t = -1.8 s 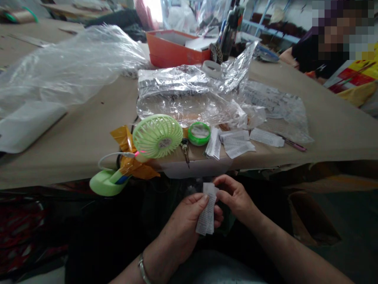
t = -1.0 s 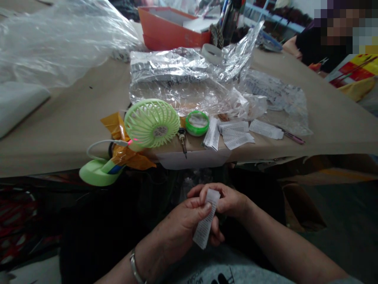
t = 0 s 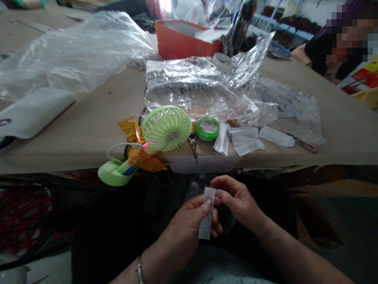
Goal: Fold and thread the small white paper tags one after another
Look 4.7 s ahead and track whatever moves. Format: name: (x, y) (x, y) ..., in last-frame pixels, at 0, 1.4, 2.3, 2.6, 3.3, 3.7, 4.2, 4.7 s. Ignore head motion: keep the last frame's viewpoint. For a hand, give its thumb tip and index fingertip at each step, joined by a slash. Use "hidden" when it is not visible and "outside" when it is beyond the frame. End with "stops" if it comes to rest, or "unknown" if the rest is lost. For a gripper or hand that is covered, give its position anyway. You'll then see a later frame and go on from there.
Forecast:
white paper tag bundle: (207, 214) (197, 177) (195, 165) (195, 163) hidden hidden hidden hidden
white paper tag bundle: hidden hidden hidden hidden hidden hidden (229, 146) (219, 183)
left hand: (213, 198)/(218, 207) (201, 182)/(204, 182) (191, 167)/(197, 170) (192, 166)/(197, 170) (194, 186)/(197, 183) (200, 194)/(202, 196) (214, 190)/(215, 194) (225, 173)/(224, 173)
right hand: (215, 192)/(212, 186) (201, 175)/(204, 180) (200, 164)/(200, 169) (200, 163)/(199, 168) (207, 134)/(206, 128) (228, 160)/(227, 146) (239, 158)/(233, 157) (241, 171)/(237, 161)

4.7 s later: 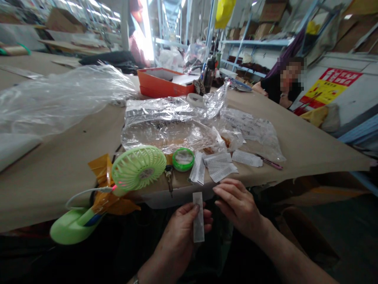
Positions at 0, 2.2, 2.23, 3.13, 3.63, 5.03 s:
white paper tag bundle: (198, 218) hidden hidden (190, 244) (188, 246) (181, 257)
right hand: (218, 201)/(212, 192) (257, 175)/(252, 174) (258, 175)/(254, 174) (198, 239)/(193, 244) (202, 222)/(201, 220) (188, 238)/(181, 220)

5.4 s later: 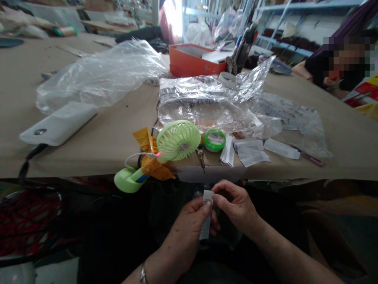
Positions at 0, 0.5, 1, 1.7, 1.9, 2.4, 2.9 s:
white paper tag bundle: (206, 215) (205, 185) (204, 176) (204, 172) (206, 186) hidden hidden
white paper tag bundle: hidden hidden hidden hidden hidden (228, 155) (236, 158)
left hand: (214, 201)/(217, 215) (206, 189)/(209, 191) (201, 178)/(206, 182) (200, 176)/(205, 180) (202, 187)/(206, 192) (210, 201)/(212, 200) (230, 195)/(233, 202)
right hand: (214, 197)/(213, 197) (208, 182)/(209, 187) (208, 175)/(208, 180) (207, 173)/(206, 178) (214, 185)/(212, 184) (233, 169)/(227, 159) (240, 166)/(237, 168)

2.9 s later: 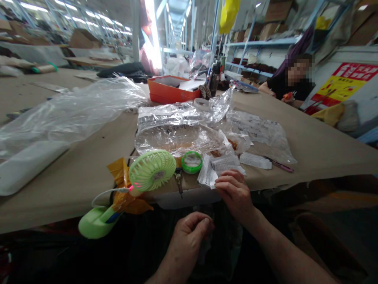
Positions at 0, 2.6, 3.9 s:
white paper tag bundle: (213, 179) hidden (196, 249)
right hand: (217, 187)/(215, 189) (269, 177)/(264, 177) (210, 242)/(204, 227)

